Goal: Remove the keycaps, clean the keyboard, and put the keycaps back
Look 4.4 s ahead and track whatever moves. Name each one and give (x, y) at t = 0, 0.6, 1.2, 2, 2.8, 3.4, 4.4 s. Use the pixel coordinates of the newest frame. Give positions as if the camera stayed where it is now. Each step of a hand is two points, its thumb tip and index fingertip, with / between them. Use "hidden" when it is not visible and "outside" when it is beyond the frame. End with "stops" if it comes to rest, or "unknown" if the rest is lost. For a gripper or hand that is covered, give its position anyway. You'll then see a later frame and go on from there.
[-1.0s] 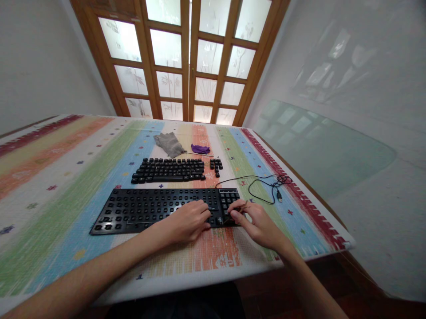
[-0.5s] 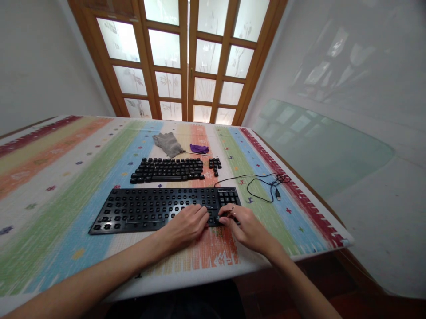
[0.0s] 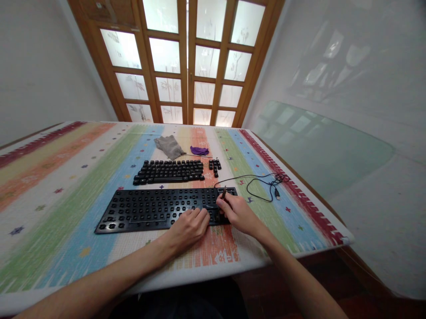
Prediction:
metal keycap puller tool: (224, 194) (225, 196) (230, 193) (237, 196) (244, 206) (230, 213) (225, 207)
black keycap: hidden hidden hidden (216, 208) (222, 173) stops
left hand: (204, 220)/(204, 223) (201, 218)/(204, 223) (202, 221)/(204, 223) (213, 212)/(214, 210) (223, 176)/(222, 175) (220, 175)/(218, 174) (212, 185)/(212, 187)
right hand: (217, 199)/(219, 207) (219, 201)/(219, 207) (224, 198)/(222, 206) (229, 200)/(224, 205) (237, 208)/(231, 210) (222, 217)/(217, 219) (219, 211)/(215, 217)

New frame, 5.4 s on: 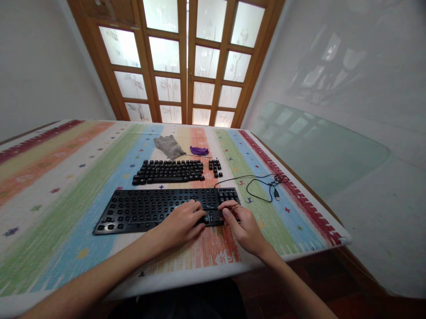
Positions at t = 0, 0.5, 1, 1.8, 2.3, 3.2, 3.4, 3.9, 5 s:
metal keycap puller tool: (231, 207) (209, 207) (215, 191) (245, 191) (251, 193) (251, 190) (241, 189) (220, 180) (232, 175)
black keycap: (206, 219) hidden hidden (210, 183) hidden hidden (211, 175) stops
left hand: (203, 225)/(205, 222) (204, 224)/(203, 221) (206, 222)/(206, 220) (209, 187)/(209, 186) (211, 175)/(210, 177) (215, 186)/(214, 187) (214, 191)/(217, 193) (215, 193)/(218, 192) (218, 193)/(217, 192)
right hand: (225, 211)/(219, 213) (204, 213)/(204, 219) (209, 197)/(207, 205) (240, 192)/(233, 195) (245, 194)/(237, 196) (247, 191)/(240, 191) (236, 191)/(231, 193) (216, 187)/(218, 193) (229, 175)/(223, 180)

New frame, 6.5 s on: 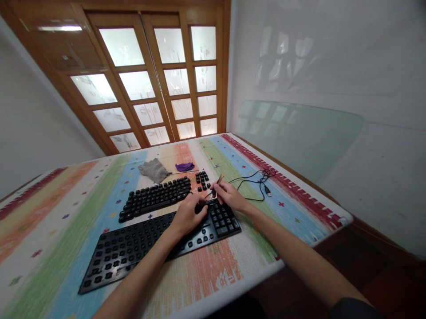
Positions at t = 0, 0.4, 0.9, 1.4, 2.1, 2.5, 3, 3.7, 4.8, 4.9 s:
metal keycap puller tool: (217, 183) (224, 176) (241, 167) (227, 175) (226, 179) (222, 185) (216, 191) (219, 196) (223, 189) (220, 190)
black keycap: (202, 201) (210, 190) (212, 162) (215, 168) (215, 169) (216, 168) (216, 168) (217, 169) stops
left hand: (205, 207)/(205, 206) (210, 194)/(210, 194) (215, 165)/(215, 163) (214, 170)/(215, 171) (212, 171)/(214, 169) (213, 173)/(216, 174) (211, 174)/(214, 173) (217, 171)/(219, 171) (214, 174)/(216, 175) (214, 174)/(216, 174)
right hand: (214, 186)/(212, 193) (221, 175)/(217, 181) (237, 165)/(233, 169) (222, 176)/(220, 184) (219, 184)/(221, 193) (216, 192)/(219, 198) (212, 197)/(212, 201) (215, 206)/(213, 206) (217, 196)/(217, 199) (216, 197)/(215, 200)

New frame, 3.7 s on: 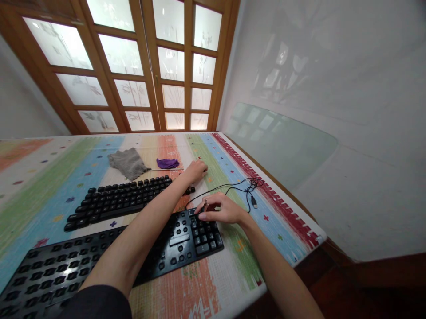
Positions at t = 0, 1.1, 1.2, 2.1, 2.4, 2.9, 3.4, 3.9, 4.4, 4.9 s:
metal keycap puller tool: (204, 207) (210, 199) (207, 199) (202, 192) (202, 192) (201, 191) (207, 185) (224, 180) (223, 180) (226, 179)
black keycap: hidden hidden hidden hidden hidden hidden (205, 202) (215, 182) stops
left hand: (204, 173)/(205, 173) (200, 176)/(202, 177) (199, 175)/(202, 176) (199, 175)/(201, 172) (200, 176)/(199, 174) (201, 170)/(199, 171) (204, 168)/(203, 170) (205, 182)/(208, 176) (206, 184)/(208, 180) (209, 186)/(211, 178)
right hand: (199, 220)/(196, 217) (202, 207)/(201, 210) (201, 208)/(198, 210) (195, 201)/(201, 209) (195, 200)/(202, 209) (195, 198)/(199, 207) (202, 189)/(200, 199) (218, 180)/(213, 178) (217, 180)/(214, 178) (221, 178)/(217, 177)

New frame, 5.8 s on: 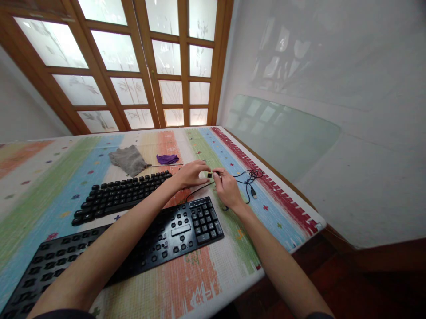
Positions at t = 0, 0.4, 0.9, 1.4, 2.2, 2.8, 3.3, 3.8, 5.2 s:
metal keycap puller tool: (219, 174) (219, 174) (227, 170) (225, 171) (222, 175) (218, 180) (214, 185) (208, 192) (214, 181)
black keycap: (210, 175) (209, 174) (205, 165) stops
left hand: (208, 180)/(210, 175) (208, 178)/(210, 177) (204, 169)/(204, 167) (204, 168)/(203, 168) (199, 169)/(201, 162) (186, 162)/(188, 161) (198, 178)/(202, 177) (198, 201)/(200, 205) (203, 193)/(206, 186)
right hand: (215, 174)/(210, 174) (215, 174)/(210, 174) (223, 169)/(218, 170) (221, 170)/(217, 170) (215, 174)/(213, 179) (210, 183)/(211, 189) (206, 191)/(211, 197) (201, 203)/(204, 204) (210, 183)/(205, 187)

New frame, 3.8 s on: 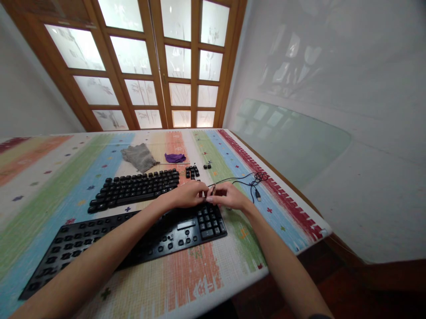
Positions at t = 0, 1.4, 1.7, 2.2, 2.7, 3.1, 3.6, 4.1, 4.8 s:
metal keycap puller tool: (214, 191) (220, 180) (221, 178) (230, 172) (231, 170) (228, 172) (227, 173) (226, 173) (214, 183)
black keycap: hidden (208, 186) (199, 181) (202, 172) (213, 164) stops
left hand: (203, 199)/(205, 203) (209, 191)/(212, 185) (210, 190)/(212, 179) (207, 177)/(209, 176) (211, 167)/(217, 161) (211, 168)/(215, 165) (213, 168)/(216, 166) (212, 167)/(215, 161) (204, 180)/(206, 180)
right hand: (207, 199)/(209, 202) (216, 181)/(211, 185) (217, 177)/(212, 181) (226, 168)/(221, 174) (228, 166)/(222, 172) (226, 168)/(219, 173) (225, 169)/(217, 174) (224, 169)/(217, 174) (207, 190)/(207, 195)

